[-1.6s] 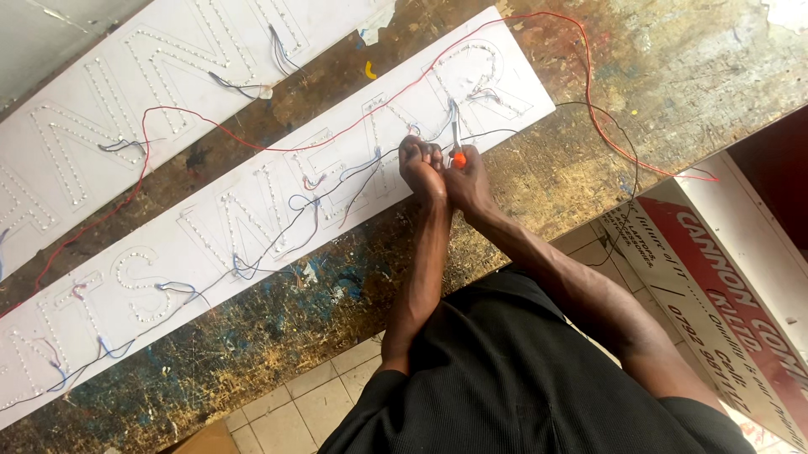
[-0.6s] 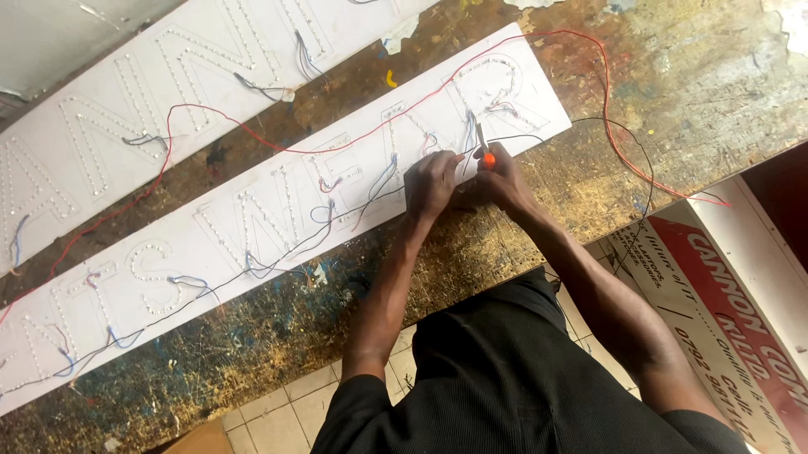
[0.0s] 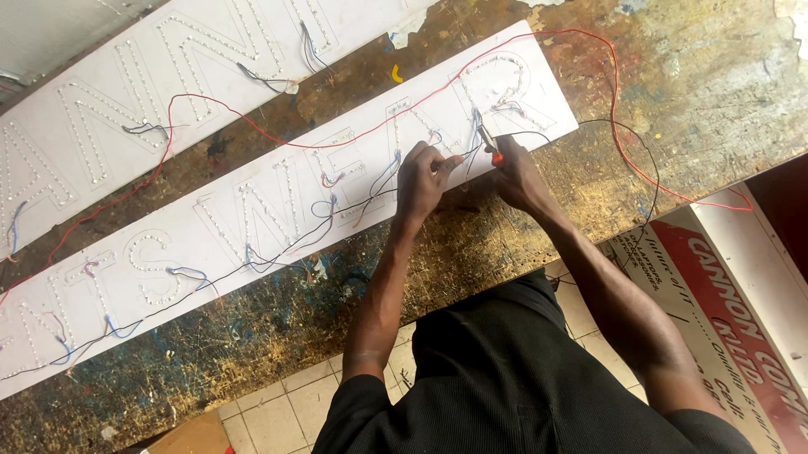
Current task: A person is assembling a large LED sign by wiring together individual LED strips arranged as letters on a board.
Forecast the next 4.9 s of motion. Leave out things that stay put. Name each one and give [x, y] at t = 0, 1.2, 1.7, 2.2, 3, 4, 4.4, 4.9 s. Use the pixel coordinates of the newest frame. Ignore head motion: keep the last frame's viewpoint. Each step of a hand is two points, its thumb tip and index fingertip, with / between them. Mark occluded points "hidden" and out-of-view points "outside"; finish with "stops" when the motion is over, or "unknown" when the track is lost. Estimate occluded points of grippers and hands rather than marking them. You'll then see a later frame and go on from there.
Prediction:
orange-handled pliers: [494, 151] [552, 173] stops
left hand: [461, 157]/[442, 170] [474, 137]/[478, 143] [482, 171]/[491, 164] [486, 166]/[488, 166] [485, 166]/[485, 168] [470, 152]/[469, 151] [478, 159]/[472, 157] [477, 158]/[473, 156]
right hand: [498, 174]/[488, 144] [448, 192]/[451, 183] [484, 185]/[479, 187] [512, 177]/[511, 175] [506, 172]/[501, 173] [496, 150]/[495, 159] [495, 151]/[491, 159] [489, 147]/[486, 155]

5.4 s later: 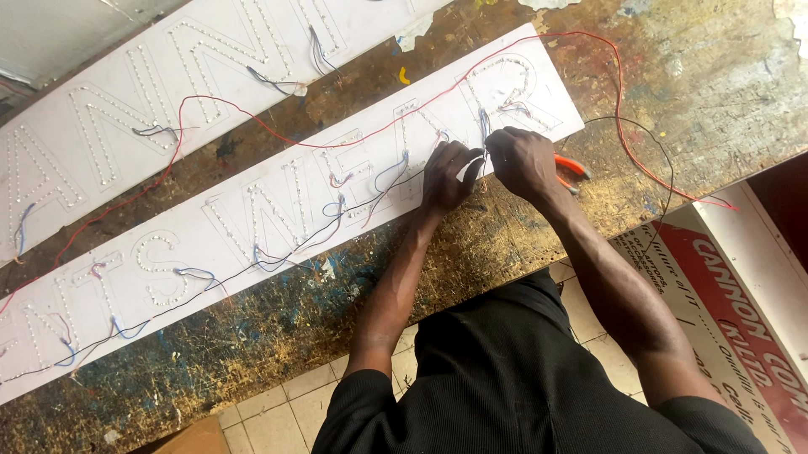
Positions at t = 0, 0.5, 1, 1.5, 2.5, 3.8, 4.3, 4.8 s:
right hand: [497, 145]/[495, 154] [491, 145]/[487, 145] [490, 153]/[485, 150] [497, 148]/[491, 149] [485, 163]/[483, 169] [498, 148]/[494, 139] [483, 159]/[475, 159] [489, 148]/[485, 149]

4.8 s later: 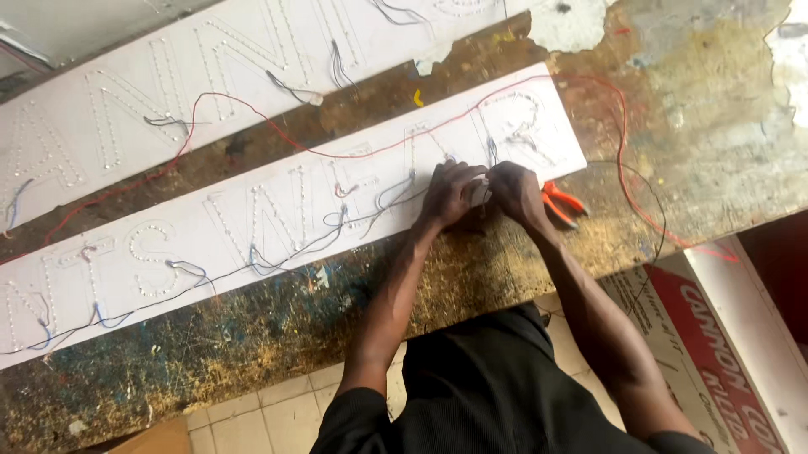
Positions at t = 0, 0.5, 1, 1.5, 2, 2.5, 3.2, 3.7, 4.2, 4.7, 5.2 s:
right hand: [494, 174]/[490, 174] [487, 197]/[488, 168] [487, 186]/[481, 181] [486, 175]/[487, 173] [499, 171]/[496, 169] [486, 191]/[481, 180] [488, 174]/[491, 173] [487, 175]/[492, 171] [490, 187]/[495, 165] [490, 176]/[488, 173] [490, 174]/[488, 172]

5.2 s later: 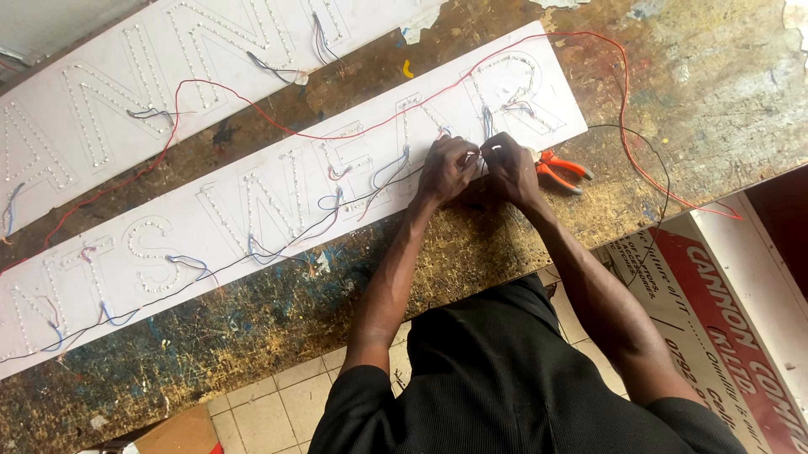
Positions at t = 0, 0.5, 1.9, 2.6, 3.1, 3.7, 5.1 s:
right hand: [485, 147]/[483, 145] [484, 148]/[483, 145] [488, 169]/[482, 159] [484, 171]/[488, 150] [489, 152]/[487, 156] [484, 161]/[487, 153] [477, 152]/[476, 158]

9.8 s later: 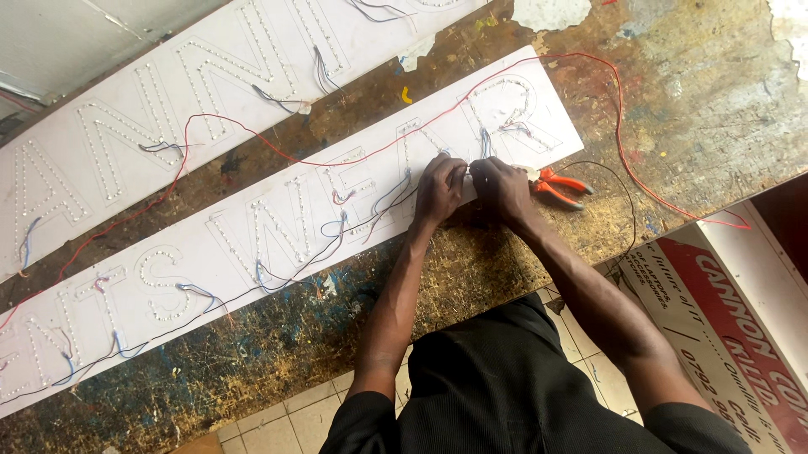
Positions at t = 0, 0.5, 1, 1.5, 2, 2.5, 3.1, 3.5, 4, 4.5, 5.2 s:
left hand: [464, 163]/[468, 166] [466, 166]/[468, 171] [463, 165]/[468, 171] [465, 169]/[464, 164] [464, 165]/[450, 169] [466, 167]/[445, 173] [465, 168]/[451, 166] [454, 175]/[455, 174] [456, 177]/[454, 179] [455, 179]/[451, 182] [491, 170]/[495, 166]
right hand: [474, 173]/[471, 171] [473, 168]/[470, 173] [474, 157]/[473, 172] [470, 166]/[473, 168] [470, 168]/[469, 163] [480, 162]/[474, 163] [485, 164]/[477, 162] [491, 171]/[476, 167] [488, 172]/[479, 169] [543, 170]/[533, 162] [559, 149]/[555, 144]

